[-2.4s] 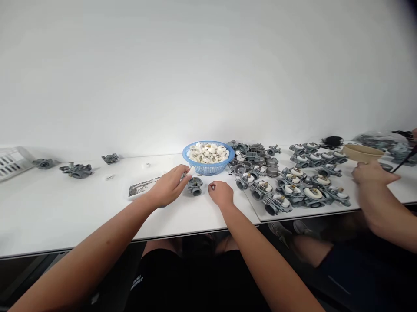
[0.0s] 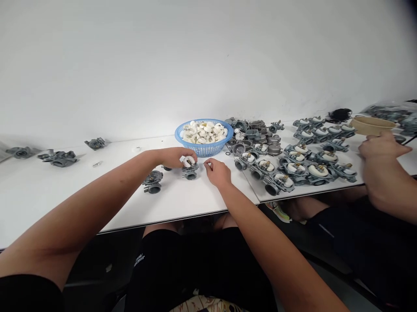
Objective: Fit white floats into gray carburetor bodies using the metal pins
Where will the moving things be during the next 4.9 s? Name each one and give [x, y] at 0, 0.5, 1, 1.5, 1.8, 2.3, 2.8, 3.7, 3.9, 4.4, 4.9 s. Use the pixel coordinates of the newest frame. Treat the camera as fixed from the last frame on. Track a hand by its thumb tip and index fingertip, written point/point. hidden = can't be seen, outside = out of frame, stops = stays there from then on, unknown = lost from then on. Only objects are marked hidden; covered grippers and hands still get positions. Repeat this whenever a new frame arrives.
left hand: [182, 167]/[196, 164] [197, 167]/[199, 165] [191, 170]/[194, 160] [189, 169]/[193, 160] [186, 168]/[194, 159] [192, 174]/[191, 162] [194, 168]/[191, 162] [197, 169]/[193, 159] [196, 168]/[191, 158] [195, 167]/[189, 157] [194, 166]/[187, 160]

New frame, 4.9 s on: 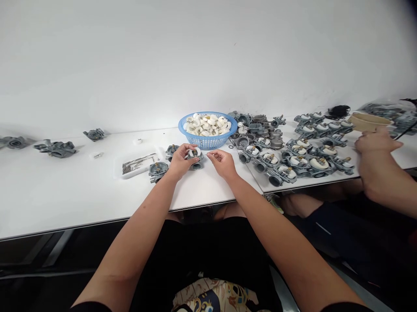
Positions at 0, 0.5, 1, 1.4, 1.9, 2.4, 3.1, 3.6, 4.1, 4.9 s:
left hand: [201, 158]/[193, 152] [200, 157]/[193, 150] [200, 157]/[193, 150] [203, 158]/[196, 151] [203, 158]/[196, 151] [204, 159]/[197, 151] [204, 160]/[196, 149] [204, 159]/[187, 141] [204, 160]/[188, 140] [204, 160]/[194, 145]

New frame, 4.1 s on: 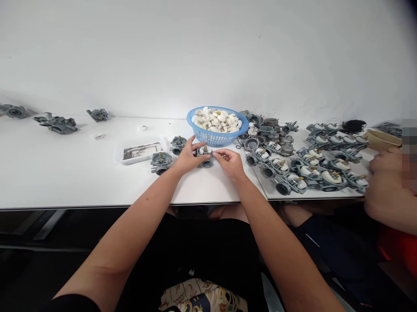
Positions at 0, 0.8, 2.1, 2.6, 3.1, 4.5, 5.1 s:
left hand: [210, 157]/[196, 134] [211, 157]/[201, 140] [209, 157]/[202, 141] [210, 157]/[201, 143] [210, 156]/[203, 148] [211, 155]/[206, 148] [209, 158]/[208, 144]
right hand: [212, 154]/[212, 154] [212, 155]/[211, 155] [213, 154]/[212, 154] [213, 153]/[212, 154] [212, 154]/[211, 154] [218, 151]/[216, 145] [204, 164]/[211, 146]

